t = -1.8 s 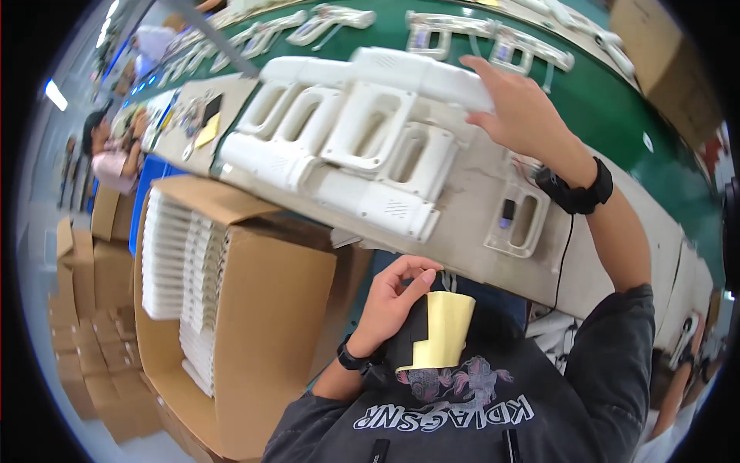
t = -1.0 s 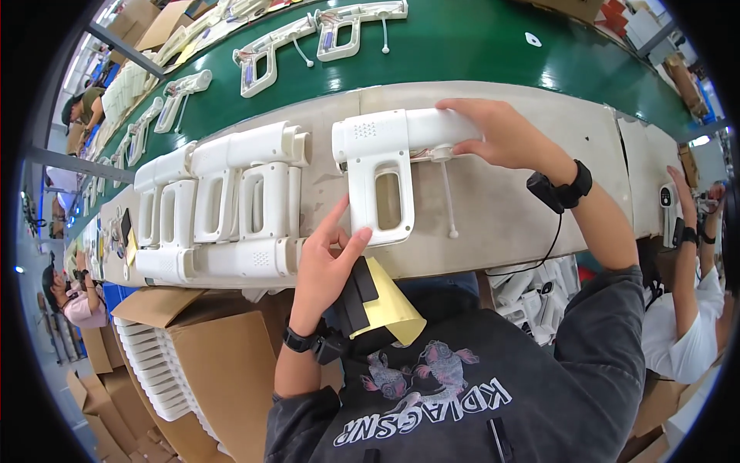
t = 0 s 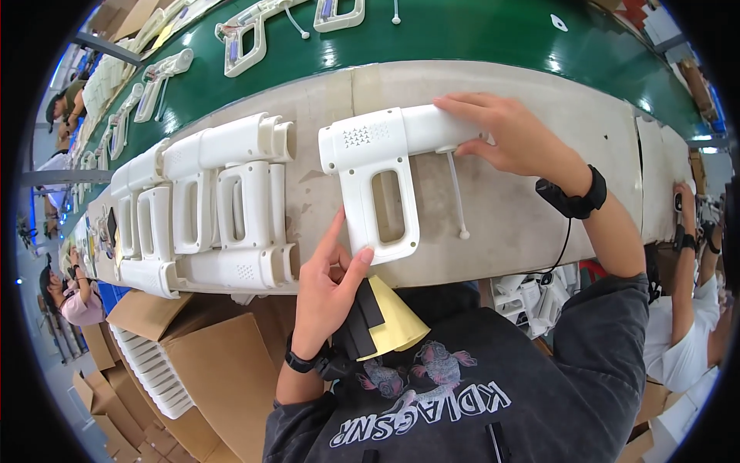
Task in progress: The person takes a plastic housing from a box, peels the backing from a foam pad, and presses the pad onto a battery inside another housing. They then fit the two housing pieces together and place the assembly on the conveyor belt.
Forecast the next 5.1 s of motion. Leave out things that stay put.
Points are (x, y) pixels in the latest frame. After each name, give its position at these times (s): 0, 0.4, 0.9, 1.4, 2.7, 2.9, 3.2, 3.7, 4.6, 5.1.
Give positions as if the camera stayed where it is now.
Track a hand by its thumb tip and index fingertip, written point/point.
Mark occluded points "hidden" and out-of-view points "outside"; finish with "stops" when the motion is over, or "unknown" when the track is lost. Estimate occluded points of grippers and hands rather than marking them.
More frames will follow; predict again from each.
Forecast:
white plastic housing cover: (380, 155) (381, 157) (518, 161) (646, 159) (654, 163) stops
yellow-backed black foam pad sheet: (383, 319) (367, 318) (430, 331) (408, 308) (369, 338) (366, 338) (367, 333) (369, 321) (377, 322) (373, 304)
open housing with battery and motor: (341, 9) (341, 9) (341, 9) (341, 9) outside (406, 60) (395, 162) (387, 175) stops
small black foam pad: hidden hidden hidden hidden hidden hidden hidden (396, 320) (400, 132) (391, 145)
small black foam pad: hidden hidden hidden hidden hidden hidden hidden (369, 318) (367, 318) (361, 288)
left hand: (368, 252)/(341, 210) (367, 248)/(351, 217) (436, 257)/(442, 231) (396, 229)/(414, 233) (355, 369)/(345, 320) (345, 364)/(344, 329) (338, 366)/(340, 321) (379, 338)/(368, 317) (372, 344)/(367, 322) (373, 316)/(364, 296)
right hand: (468, 144)/(439, 101) (460, 135)/(445, 105) (594, 171)/(571, 145) (664, 201)/(659, 198) (394, 33)/(395, 21) (413, 162)/(412, 144) (394, 255)/(398, 244) (411, 329)/(389, 305) (408, 140)/(399, 121) (392, 253)/(376, 229)

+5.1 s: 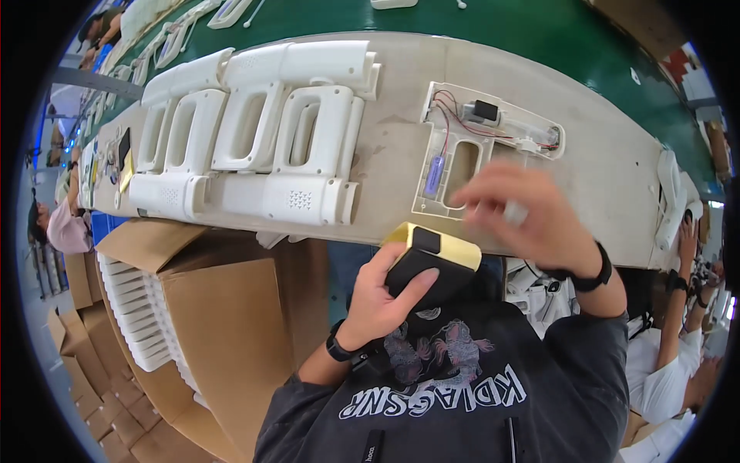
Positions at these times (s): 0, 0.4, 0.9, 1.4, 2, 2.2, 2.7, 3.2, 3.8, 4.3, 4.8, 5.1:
yellow-backed black foam pad sheet: (431, 263) (426, 277) (429, 286) (431, 282) (414, 304) (419, 290) (426, 273) (434, 271) (417, 285) (464, 274) (458, 268) (468, 271)
small black foam pad: (427, 241) (449, 238) (435, 177) (431, 176) (431, 176) hidden hidden hidden hidden hidden hidden hidden
white plastic housing cover: (320, 90) (320, 90) (320, 90) (320, 90) (300, 58) (435, 75) (476, 124) (477, 128) (484, 141) (598, 165) (648, 154) (654, 158)
left hand: (429, 275)/(422, 254) (433, 300)/(431, 277) (428, 300)/(428, 278) (435, 300)/(436, 278) (414, 294)/(415, 267) (405, 275)/(413, 252) (409, 223)/(397, 177) (420, 225)/(407, 184) (422, 217)/(420, 195) (480, 210)/(490, 204) (455, 198)/(468, 197) (459, 207)/(475, 205)
right hand: (474, 207)/(465, 180) (460, 252)/(447, 230) (458, 178)/(433, 168) (404, 80)/(376, 58) (433, 56)/(425, 1) (547, 108)/(555, 60) (554, 152)/(561, 118) (548, 154)/(543, 116) (549, 152)/(543, 124) (636, 202)/(630, 187) (663, 200)/(658, 197) (665, 197)/(668, 210)

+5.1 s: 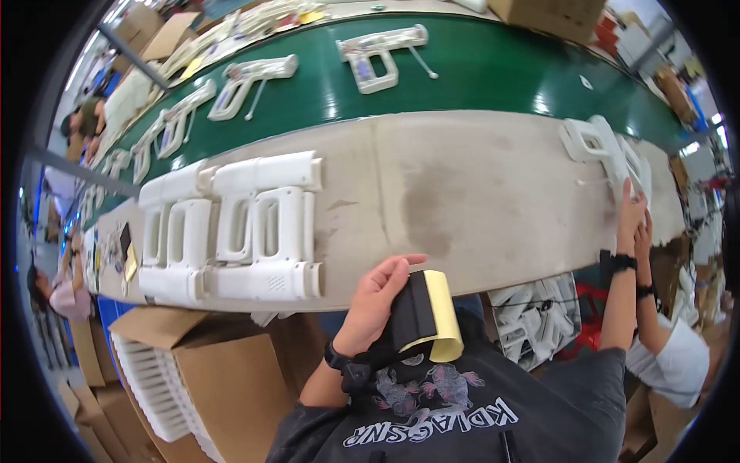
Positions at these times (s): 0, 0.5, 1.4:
yellow-backed black foam pad sheet: (425, 315) (396, 328) (389, 328)
open housing with battery and motor: (378, 53) (381, 55) (409, 165)
left hand: (403, 264)/(421, 259) (370, 338)/(356, 292) (359, 339)/(368, 302)
right hand: (623, 176)/(632, 185) (397, 90)/(389, 75) (410, 240)/(412, 228)

